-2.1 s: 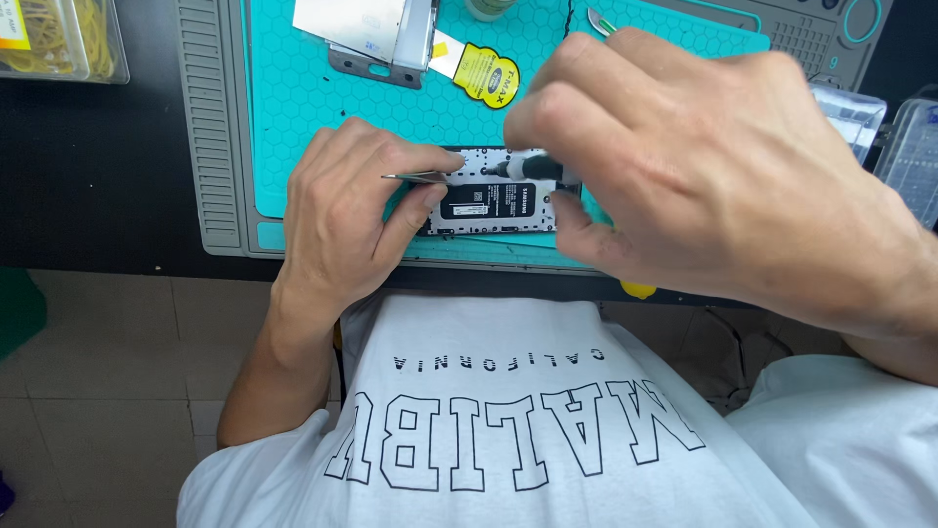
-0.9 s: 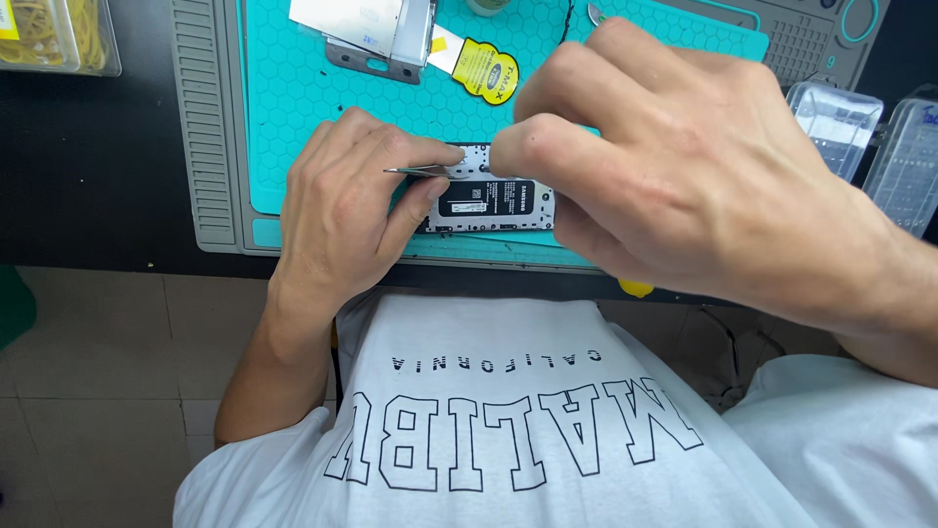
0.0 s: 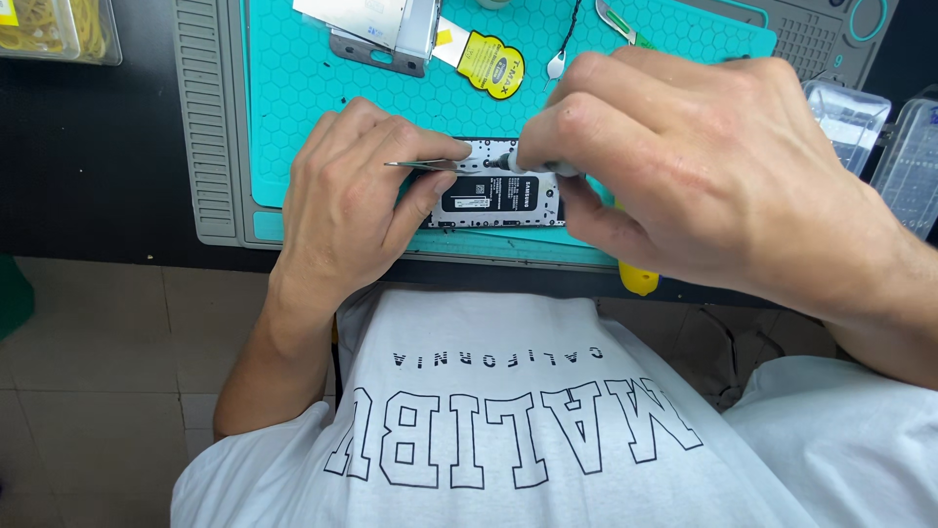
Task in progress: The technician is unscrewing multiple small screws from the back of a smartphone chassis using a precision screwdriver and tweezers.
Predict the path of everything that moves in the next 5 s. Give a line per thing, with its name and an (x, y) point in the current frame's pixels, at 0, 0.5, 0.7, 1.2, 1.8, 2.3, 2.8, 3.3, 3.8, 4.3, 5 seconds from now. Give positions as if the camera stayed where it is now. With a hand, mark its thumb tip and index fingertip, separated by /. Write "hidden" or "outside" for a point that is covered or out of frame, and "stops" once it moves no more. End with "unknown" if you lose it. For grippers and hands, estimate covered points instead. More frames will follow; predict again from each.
black and white precision screwdriver: (525, 161) (498, 165) (498, 165) (505, 168) (510, 173) (524, 155) (577, 148) stops
right hand: (575, 160)/(549, 149) (522, 157)/(572, 196) (496, 185)/(579, 171) (558, 153)/(562, 194) (545, 185)/(558, 210) (562, 144)/(569, 172) (584, 145)/(578, 150) (579, 139)/(578, 153) (581, 145)/(573, 156) (590, 151)/(575, 157) (583, 159)/(579, 156)

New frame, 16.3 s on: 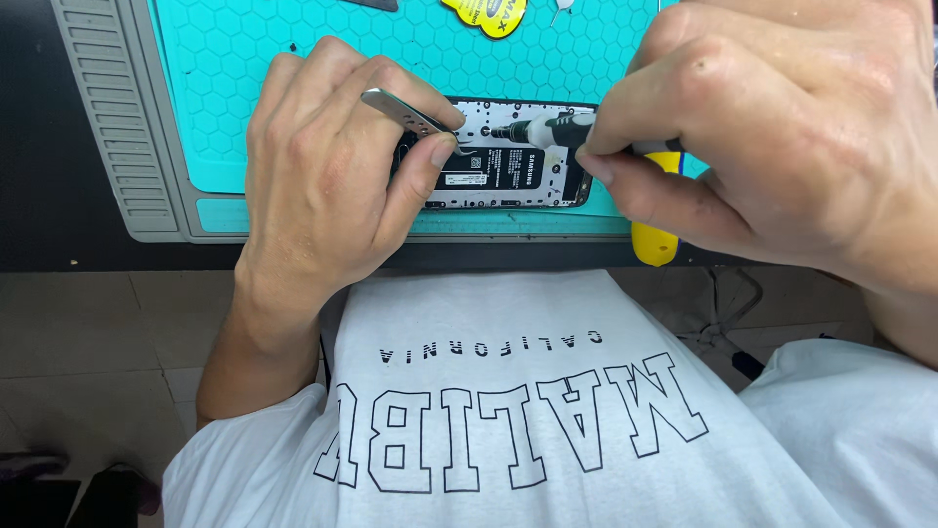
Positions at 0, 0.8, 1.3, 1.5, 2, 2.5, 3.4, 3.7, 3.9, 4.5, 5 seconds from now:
black and white precision screwdriver: (589, 131) (586, 135) (586, 133) (617, 122) (682, 143) (638, 146) (632, 142) (631, 140) (628, 146) (771, 63) (665, 175)
curved metal tweezers: (413, 119) (408, 121) (409, 121) (406, 129) (400, 168) (407, 169) (408, 167) (406, 169) (402, 174) (387, 159) (369, 125)
tiny screw: hidden hidden hidden hidden hidden hidden hidden hidden hidden (524, 103) (583, 106)
left hand: (450, 132)/(434, 131) (442, 130)/(434, 133) (443, 134)/(434, 132) (436, 144)/(442, 128) (439, 168)/(455, 149) (444, 167)/(457, 155) (441, 164)/(456, 152) (442, 169)/(456, 157) (442, 168)/(458, 156) (432, 162)/(444, 138) (401, 158)/(395, 113)
right hand: (605, 120)/(603, 146) (589, 121)/(601, 134) (587, 132)/(598, 137) (620, 155)/(634, 167) (689, 179)/(700, 155) (626, 173)/(646, 181) (625, 171)/(642, 186) (620, 173)/(643, 187) (617, 176)/(646, 193) (762, 129)/(805, 79) (752, 212)/(708, 191)

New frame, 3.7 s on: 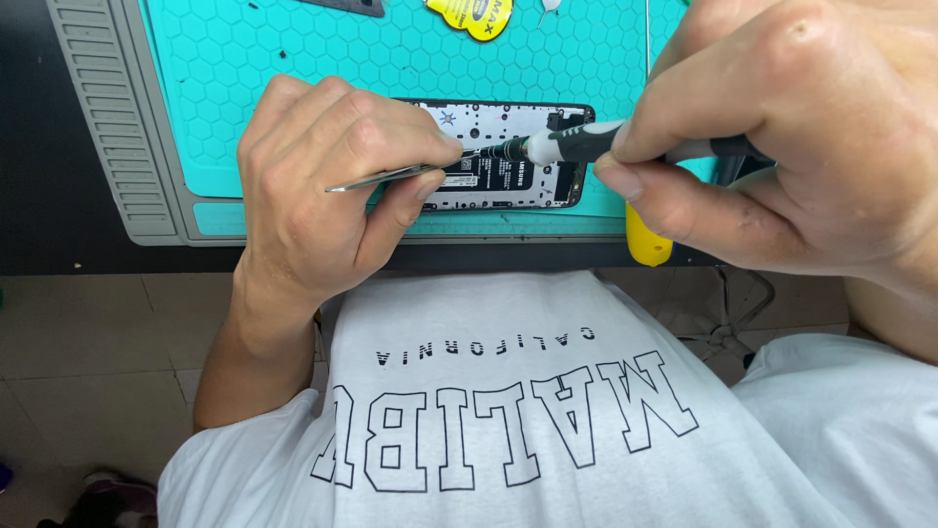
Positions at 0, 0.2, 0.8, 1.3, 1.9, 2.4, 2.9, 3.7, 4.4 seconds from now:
black and white precision screwdriver: (619, 141) (616, 147) (753, 63) (655, 175) (639, 184) (654, 167) (683, 187) (575, 193) (569, 193)
curved metal tweezers: (399, 173) (395, 178) (380, 164) (359, 131) (417, 162) (413, 165) (417, 133) (420, 147) (432, 150)
tiny screw: hidden hidden (515, 108) (572, 109) (558, 132) (578, 90) hidden hidden (559, 136)
left hand: (433, 172)/(448, 161) (433, 171)/(449, 160) (423, 166)/(435, 142) (390, 162)/(385, 119) (462, 186)/(428, 150) (455, 172)/(443, 135) (466, 168)/(426, 139) (446, 187)/(392, 151) (445, 182)/(402, 157)
right hand: (608, 173)/(632, 186) (605, 176)/(635, 192) (746, 127)/(787, 77) (740, 209)/(698, 190) (723, 222)/(689, 206) (724, 227)/(700, 194) (707, 252)/(677, 180) (599, 243)/(579, 206) (590, 243)/(576, 205)

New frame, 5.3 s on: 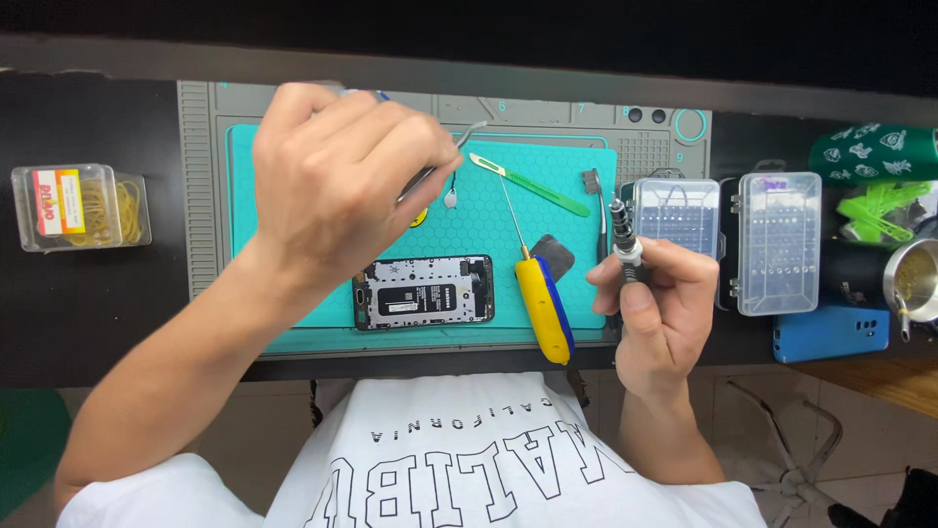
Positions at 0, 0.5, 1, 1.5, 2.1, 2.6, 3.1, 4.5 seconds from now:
black and white precision screwdriver: (627, 249) (599, 267) (559, 276) (553, 256) (535, 251) (531, 251) (504, 259) (530, 236)
curved metal tweezers: (443, 158) (408, 230) (377, 295) (348, 294) (364, 292) (368, 293) stops
left hand: (409, 128)/(421, 178) (371, 114)/(418, 107) (412, 277)/(387, 287) (372, 293)/(353, 289) (388, 294)/(355, 290) (391, 293)/(361, 289) stops
right hand: (637, 298)/(646, 262) (614, 305)/(617, 277) (575, 305)/(590, 289) (552, 270)/(571, 256) (525, 252)/(548, 240) (521, 251)/(546, 241) (495, 264)/(517, 244) (515, 239)/(541, 225)

